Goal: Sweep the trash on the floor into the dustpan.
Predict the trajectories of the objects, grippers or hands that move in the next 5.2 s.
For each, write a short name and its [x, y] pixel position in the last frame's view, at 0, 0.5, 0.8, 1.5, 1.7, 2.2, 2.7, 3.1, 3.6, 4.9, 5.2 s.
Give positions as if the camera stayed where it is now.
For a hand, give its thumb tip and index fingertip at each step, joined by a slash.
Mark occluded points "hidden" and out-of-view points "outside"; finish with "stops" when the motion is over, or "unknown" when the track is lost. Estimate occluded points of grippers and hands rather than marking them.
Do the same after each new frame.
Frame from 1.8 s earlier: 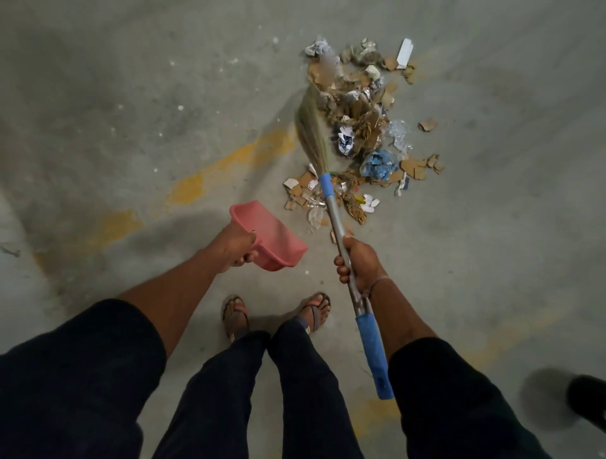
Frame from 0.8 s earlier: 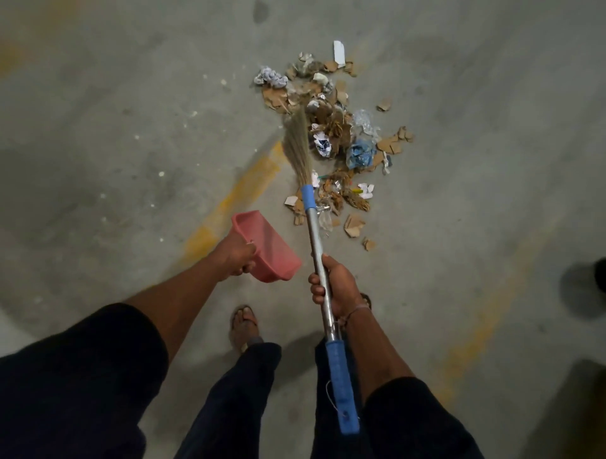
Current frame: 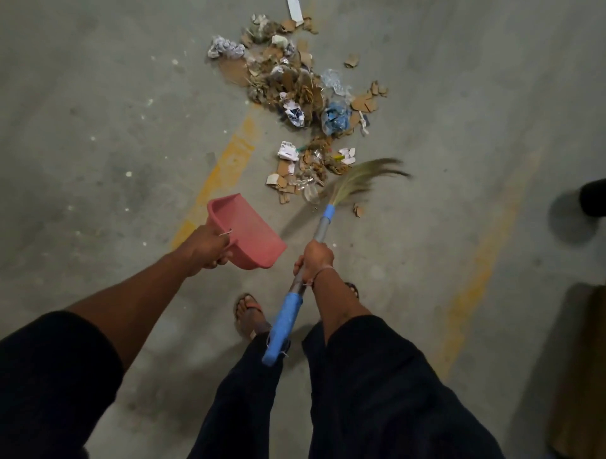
pink dustpan: [244, 233] [243, 231] [237, 234] [232, 243] [232, 241] [250, 223] [281, 195] [300, 188] [318, 184] [299, 227] [298, 230]
grass broom with blue handle: [323, 227] [313, 217] [323, 245] [297, 240] [296, 223] [308, 210] [381, 185] [371, 173] [377, 170] [355, 189] [354, 201]
pile of paper and cardboard scraps: [298, 102] [295, 99] [293, 103] [290, 109] [289, 104] [291, 91] [312, 76] [325, 68] [330, 63] [313, 83] [314, 91]
left hand: [233, 237]/[231, 243] [232, 234]/[228, 242] [225, 238]/[222, 245] [220, 245]/[217, 255] [221, 243]/[218, 252] [237, 227]/[234, 239] [268, 198]/[268, 209] [290, 190]/[287, 201] [310, 187]/[305, 196] [288, 229]/[283, 230] [288, 234]/[284, 233]
right hand: [313, 253]/[308, 250] [300, 244]/[295, 236] [310, 274]/[303, 266] [286, 269]/[281, 264] [286, 249]/[288, 243] [296, 242]/[312, 227] [366, 208]/[364, 208] [369, 201]/[364, 193] [383, 208]/[389, 190] [381, 217]/[380, 205] [386, 232]/[384, 218]

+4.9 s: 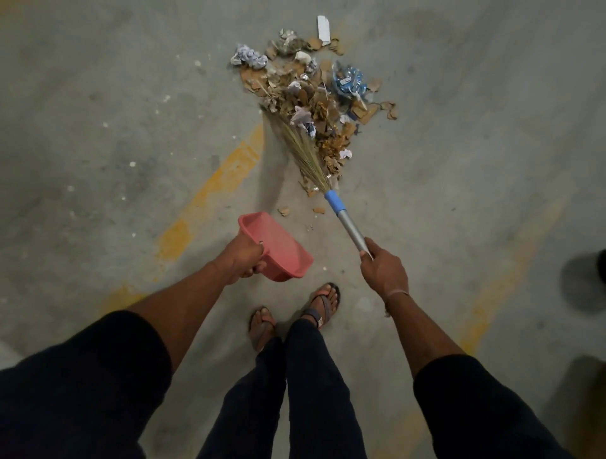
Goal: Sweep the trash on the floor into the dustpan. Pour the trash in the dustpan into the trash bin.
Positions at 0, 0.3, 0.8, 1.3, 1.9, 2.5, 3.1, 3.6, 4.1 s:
pink dustpan: [276, 247] [275, 250] [278, 259] [287, 230] [291, 208] stops
grass broom with blue handle: [343, 217] [339, 229] [348, 234] [354, 214] [354, 206] [348, 219] [344, 216] [355, 202] [358, 212]
pile of paper and cardboard scraps: [312, 102] [312, 110] [316, 138] [312, 145] [312, 130] [293, 139] [285, 134] [284, 130] [281, 125]
left hand: [262, 248]/[259, 248] [263, 253]/[260, 250] [270, 264]/[270, 272] [281, 237]/[281, 245] [283, 212]/[283, 220] [286, 211]/[287, 215] [276, 210]/[280, 212] [279, 215]/[283, 221] [277, 213]/[280, 218]
right hand: [364, 251]/[367, 238] [367, 268]/[369, 253] [369, 278]/[371, 262] [367, 254]/[373, 241] [361, 240]/[366, 229] [370, 258]/[372, 247] [356, 234]/[358, 239] [366, 217]/[372, 220] [368, 231]/[370, 225]

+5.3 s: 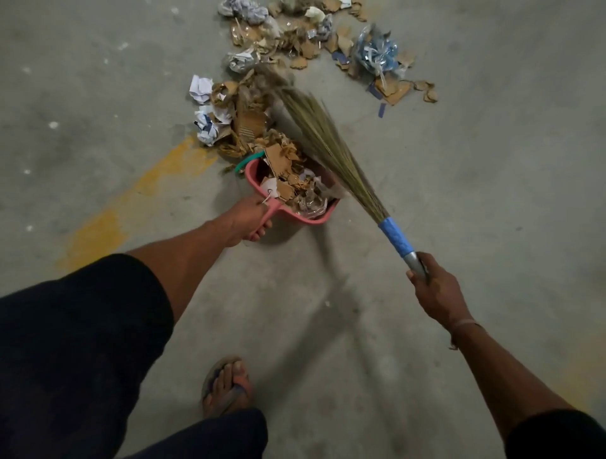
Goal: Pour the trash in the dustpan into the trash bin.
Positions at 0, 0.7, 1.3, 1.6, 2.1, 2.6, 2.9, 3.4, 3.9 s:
pink dustpan: [289, 189] [283, 158] [319, 92] [381, 52] [399, 52] [516, 40] outside outside outside
grass broom with blue handle: [396, 237] [424, 208] [515, 163] [600, 155] outside outside outside outside outside
left hand: [268, 206]/[272, 203] [246, 193]/[251, 193] [259, 125]/[267, 129] [327, 89]/[328, 94] [350, 88]/[353, 93] [465, 71]/[457, 85] [579, 59]/[556, 76] outside outside
right hand: [409, 273]/[413, 259] [437, 250]/[441, 238] [533, 229]/[529, 222] outside/[602, 232] outside outside outside outside outside

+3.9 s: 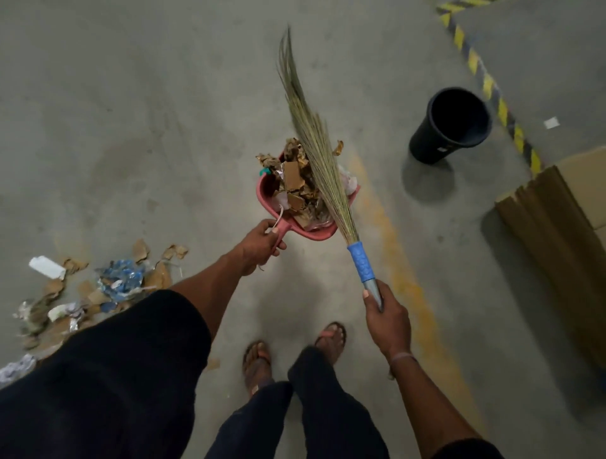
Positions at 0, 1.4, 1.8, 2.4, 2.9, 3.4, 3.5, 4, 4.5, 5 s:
pink dustpan: [302, 202] [455, 88] [470, 82] [477, 86] [484, 76] [484, 76] [482, 75] [485, 74] [484, 73] [481, 69]
grass broom with blue handle: [361, 262] [489, 152] [500, 148] [516, 160] [511, 173] [510, 178] [510, 179] [508, 179] [507, 179] [504, 177]
left hand: [276, 229]/[280, 227] [441, 99]/[435, 103] [467, 90]/[454, 99] [478, 94]/[466, 100] [492, 90]/[481, 98] [489, 93]/[481, 105] [486, 94]/[478, 105] [485, 99]/[479, 107] [483, 93]/[479, 100] [480, 93]/[473, 102]
right hand: [368, 293]/[372, 282] [487, 171]/[490, 171] [500, 164]/[502, 165] [518, 179]/[523, 176] [512, 194]/[518, 189] [509, 200]/[517, 195] [508, 201]/[516, 196] [506, 202]/[515, 197] [502, 202]/[512, 198] [497, 200]/[509, 195]

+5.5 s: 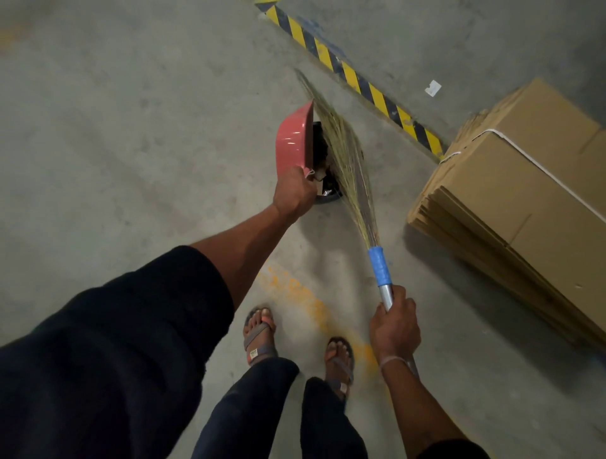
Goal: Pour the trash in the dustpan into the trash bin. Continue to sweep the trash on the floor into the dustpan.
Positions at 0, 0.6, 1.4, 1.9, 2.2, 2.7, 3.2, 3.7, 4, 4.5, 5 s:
pink dustpan: [295, 144] [282, 211] [179, 372] outside outside outside outside outside outside outside outside
grass broom with blue handle: [379, 267] [383, 274] [306, 370] outside outside outside outside outside outside outside outside
left hand: [308, 182]/[308, 188] [286, 232]/[291, 239] [191, 393]/[212, 389] outside outside outside outside outside outside outside outside
right hand: [382, 306]/[392, 294] [390, 306]/[390, 306] [326, 393]/[337, 397] outside outside outside outside outside outside outside outside

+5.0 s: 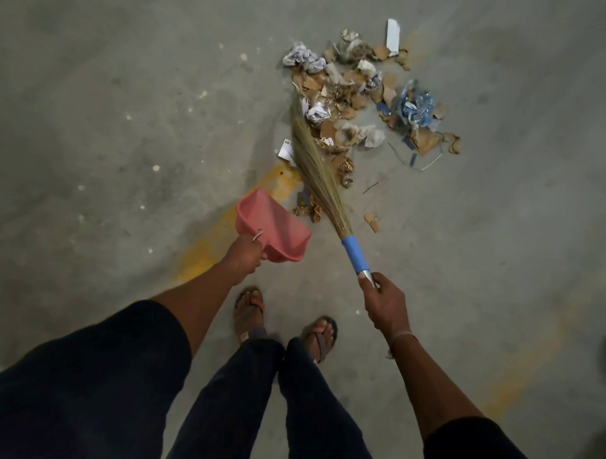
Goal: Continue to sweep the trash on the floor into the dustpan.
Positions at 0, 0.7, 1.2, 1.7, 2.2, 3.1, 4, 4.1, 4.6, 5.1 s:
pink dustpan: [272, 226] [301, 215] [305, 202] [305, 202] [301, 203] [283, 195] [275, 185] [268, 185] [238, 182] [201, 176]
grass broom with blue handle: [355, 256] [393, 224] [382, 240] [371, 272] [378, 261] [365, 282] [382, 262] [379, 257] [341, 222] [321, 203]
pile of paper and cardboard scraps: [346, 109] [344, 129] [341, 126] [332, 126] [324, 129] [320, 111] [336, 102] stops
left hand: [260, 242]/[263, 243] [289, 224]/[293, 230] [282, 208]/[288, 211] [291, 206]/[294, 211] [278, 214]/[284, 214] [265, 210]/[270, 211] [251, 215]/[255, 209] [243, 216]/[247, 209] [202, 207]/[210, 203] [164, 199]/[172, 198]
right hand: [363, 276]/[366, 292] [392, 247]/[397, 245] [385, 264]/[391, 250] [376, 296]/[381, 279] [378, 286]/[385, 271] [369, 309]/[374, 291] [384, 292]/[392, 273] [382, 286]/[389, 267] [339, 252]/[349, 235] [320, 230]/[329, 215]

